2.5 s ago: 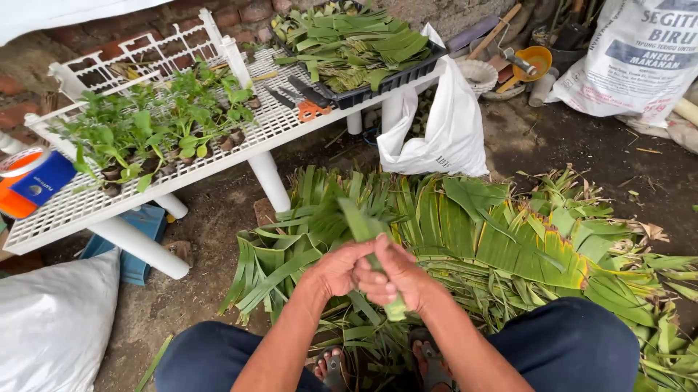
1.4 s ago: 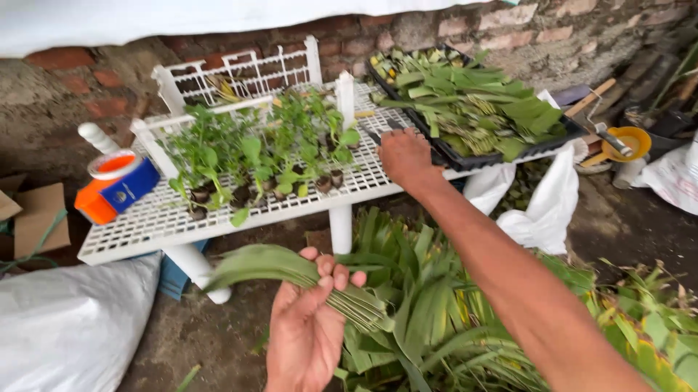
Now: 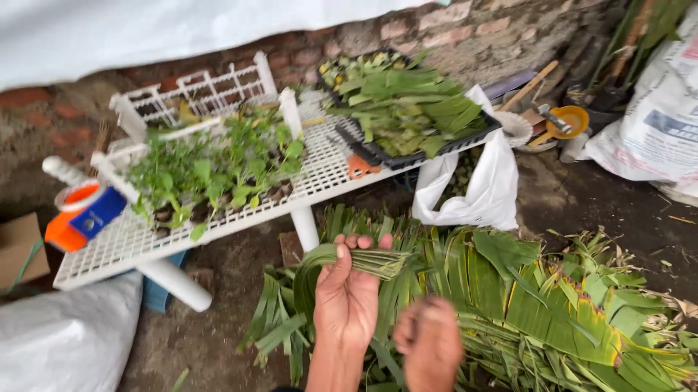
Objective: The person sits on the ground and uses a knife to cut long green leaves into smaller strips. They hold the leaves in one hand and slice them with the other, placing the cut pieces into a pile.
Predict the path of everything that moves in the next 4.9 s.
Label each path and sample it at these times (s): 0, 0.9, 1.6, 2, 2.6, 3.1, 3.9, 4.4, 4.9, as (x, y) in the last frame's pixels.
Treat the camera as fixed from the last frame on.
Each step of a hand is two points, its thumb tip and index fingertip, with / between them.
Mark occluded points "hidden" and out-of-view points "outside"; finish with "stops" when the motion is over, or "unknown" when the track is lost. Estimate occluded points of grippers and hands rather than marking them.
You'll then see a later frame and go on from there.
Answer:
bundle of green leaf strips: (340, 257) (372, 246) (371, 246) (378, 248) (366, 242) (364, 247) (373, 244) (371, 248) (371, 251)
small black-handled knife: (425, 299) (484, 262) (492, 253) (496, 251) (431, 259) (442, 273) (455, 243) (461, 292) (468, 267)
left hand: (342, 248)/(340, 241) (381, 240)/(380, 232) (382, 243)/(380, 229) (386, 245)/(384, 231) (372, 240)/(372, 228) (367, 241)/(367, 234) (390, 247)/(385, 230) (382, 248)/(380, 232) (383, 249)/(382, 238)
right hand: (428, 308)/(411, 309) (404, 269)/(435, 259) (417, 271)/(451, 275) (423, 275)/(453, 272) (433, 281)/(424, 267) (431, 296)/(422, 286) (446, 266)/(442, 241) (457, 305)/(445, 294) (418, 278)/(431, 264)

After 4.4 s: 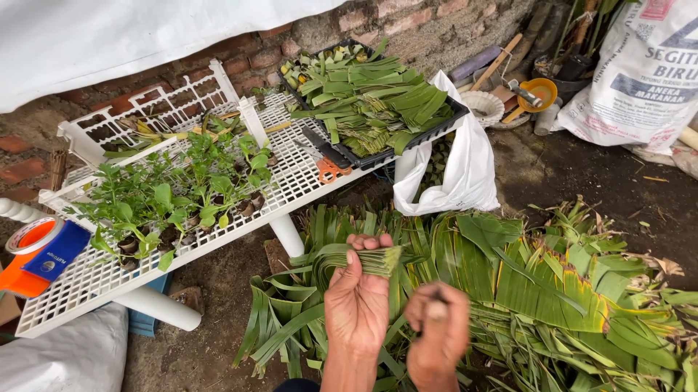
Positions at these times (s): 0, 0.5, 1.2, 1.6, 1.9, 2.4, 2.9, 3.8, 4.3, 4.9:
bundle of green leaf strips: (342, 257) (344, 260) (342, 264) (342, 263) (342, 262) (344, 259) (345, 258) (348, 257) (358, 250) (350, 257)
small black-handled knife: (437, 293) (443, 264) (423, 276) (417, 269) (421, 259) (422, 253) (428, 251) (446, 285) (433, 251) (460, 260)
left hand: (354, 256)/(351, 239) (356, 256)/(354, 245) (354, 251)/(359, 250) (356, 251)/(351, 252) (358, 253)/(349, 249) (366, 254)/(356, 244) (372, 254)/(364, 242) (360, 254)/(359, 243) (393, 258)/(390, 252) (348, 252)/(346, 241)
right hand: (435, 307)/(422, 296) (395, 282)/(407, 265) (391, 277)/(395, 268) (392, 276)/(396, 271) (391, 277)/(391, 266) (390, 274)/(398, 282) (403, 274)/(406, 276) (437, 296)/(430, 291) (420, 261)/(410, 260) (475, 269)/(433, 259)

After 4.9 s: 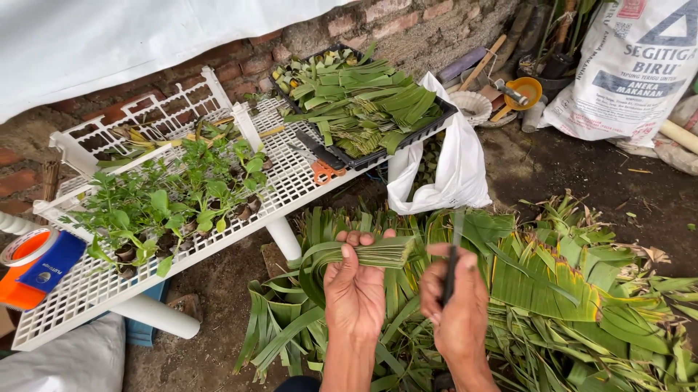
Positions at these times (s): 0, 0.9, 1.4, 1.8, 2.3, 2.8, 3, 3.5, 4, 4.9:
bundle of green leaf strips: (348, 253) (340, 254) (353, 250) (347, 253) (341, 252) (341, 251) (345, 250) (344, 251) (345, 250) (380, 251)
small black-handled knife: (454, 252) (441, 275) (428, 253) (442, 252) (438, 270) (442, 265) (439, 271) (444, 266) (420, 266) (465, 276)
left hand: (346, 248)/(343, 238) (341, 248)/(342, 241) (361, 250)/(359, 238) (352, 248)/(353, 238) (345, 248)/(347, 239) (344, 246)/(346, 238) (346, 246)/(348, 237) (348, 248)/(349, 239) (350, 246)/(352, 237) (400, 267)/(402, 250)
right hand: (469, 260)/(429, 252) (439, 290)/(417, 287) (403, 264)/(423, 260) (441, 273)/(424, 258) (432, 285)/(420, 278) (436, 280)/(421, 275) (436, 285)/(419, 282) (442, 285)/(425, 278) (415, 283)/(401, 277) (437, 290)/(442, 298)

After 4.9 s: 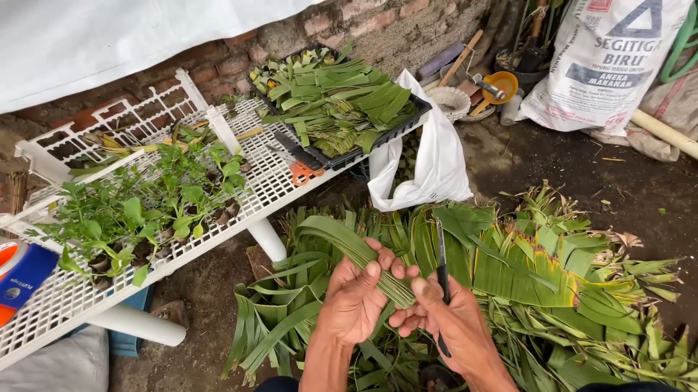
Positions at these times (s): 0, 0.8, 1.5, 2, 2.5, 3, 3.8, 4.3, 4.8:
bundle of green leaf strips: (357, 250) (341, 252) (345, 255) (358, 255) (369, 267) (396, 276) (380, 301) (414, 278) (384, 274)
small black-handled knife: (442, 271) (435, 290) (430, 288) (446, 276) (433, 304) (440, 298) (402, 307) (461, 261) (455, 287)
left hand: (376, 265)/(378, 249) (348, 251)/(348, 240) (345, 256)/(347, 240) (381, 272)/(384, 250) (385, 263)/(386, 254) (409, 330)/(404, 311) (367, 355)/(361, 317) (398, 297)/(402, 292) (387, 277)/(396, 280)
right hand: (415, 286)/(421, 293) (432, 310)/(416, 312) (421, 305)/(404, 312) (430, 288)/(418, 321) (401, 318)/(400, 326) (410, 297)/(410, 304) (375, 315)/(381, 326) (436, 254)/(438, 261) (464, 275)/(433, 295)

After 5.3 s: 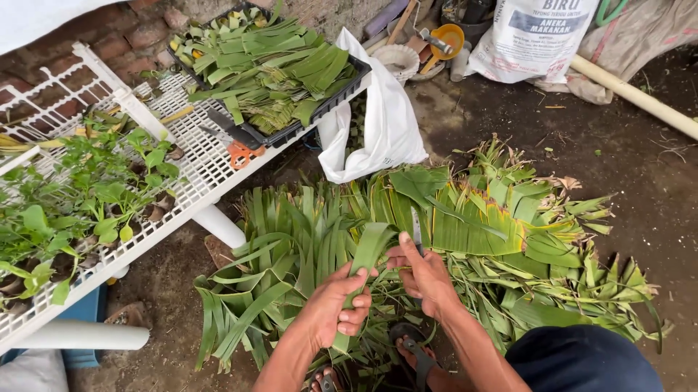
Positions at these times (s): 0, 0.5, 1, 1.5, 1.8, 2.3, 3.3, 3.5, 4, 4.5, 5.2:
bundle of green leaf strips: (363, 265) (359, 261) (361, 264) (361, 266) (363, 262) (359, 260) (290, 242) (296, 234) (291, 242) (290, 242) (319, 244)
small black-handled knife: (419, 246) (410, 245) (410, 247) (409, 248) (412, 246) (414, 246) (513, 278) (498, 277) (360, 309) (361, 306) (379, 281)
left hand: (367, 273)/(375, 270) (364, 270)/(374, 271) (367, 274)/(376, 275) (367, 272)/(376, 275) (367, 273)/(376, 279) (364, 268)/(374, 273) (292, 236)/(303, 236) (300, 234)/(313, 234) (290, 231)/(300, 228) (285, 230)/(295, 228) (322, 247)/(333, 251)
right hand: (403, 236)/(387, 256) (384, 244)/(383, 254) (383, 252)/(383, 258) (386, 250)/(383, 258) (383, 252)/(384, 256) (388, 254)/(390, 255) (491, 285)/(491, 285) (482, 274)/(495, 284) (356, 321)/(353, 316) (360, 310)/(353, 317) (379, 298)/(367, 300)

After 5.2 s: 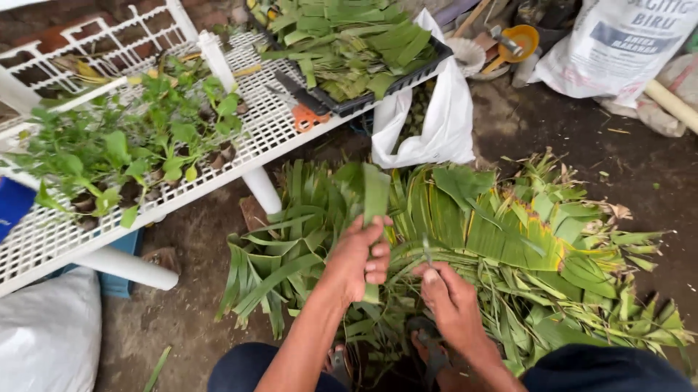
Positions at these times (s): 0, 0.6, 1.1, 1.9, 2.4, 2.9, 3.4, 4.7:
bundle of green leaf strips: (375, 215) (435, 243) (449, 179) (401, 192) (388, 210) stops
small black-handled knife: (430, 261) (452, 260) (465, 206) (419, 207) (407, 219) (416, 221) (417, 218) (412, 216)
left hand: (379, 218)/(388, 225) (431, 255)/(424, 244) (420, 202)/(433, 196) (389, 206)/(399, 223) (376, 218)/(387, 238) (381, 214)/(393, 236) (381, 210)/(394, 228) (384, 216)/(392, 225)
right hand: (429, 277)/(413, 277) (459, 254)/(440, 247) (469, 205)/(449, 210) (422, 207)/(429, 213) (413, 222)/(414, 219) (421, 223)/(419, 216) (426, 215)/(410, 196) (415, 213)/(399, 196)

